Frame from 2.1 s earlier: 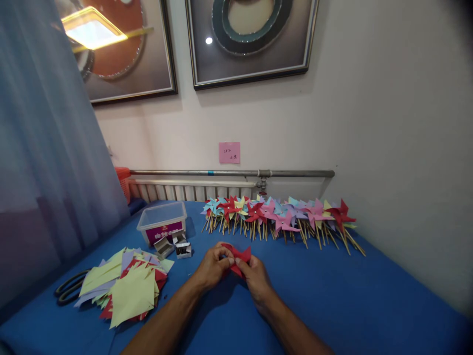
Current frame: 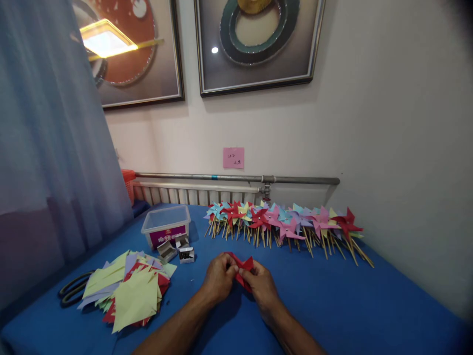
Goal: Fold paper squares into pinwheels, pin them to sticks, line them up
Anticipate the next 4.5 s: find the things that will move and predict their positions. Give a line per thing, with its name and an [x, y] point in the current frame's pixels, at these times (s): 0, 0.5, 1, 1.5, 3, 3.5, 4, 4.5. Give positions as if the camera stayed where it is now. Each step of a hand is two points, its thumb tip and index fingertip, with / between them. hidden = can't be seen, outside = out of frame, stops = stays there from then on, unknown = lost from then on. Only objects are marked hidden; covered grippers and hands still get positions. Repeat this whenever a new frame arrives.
thin wooden stick: hidden hidden hidden hidden hidden hidden [175, 207] [223, 246]
right hand: [237, 267]/[239, 267] [237, 265]/[236, 262] [238, 264]/[238, 262] [235, 266]/[236, 263] [236, 274]/[239, 274] [238, 275]/[240, 274] [235, 270]/[240, 272] [244, 261]/[246, 260]

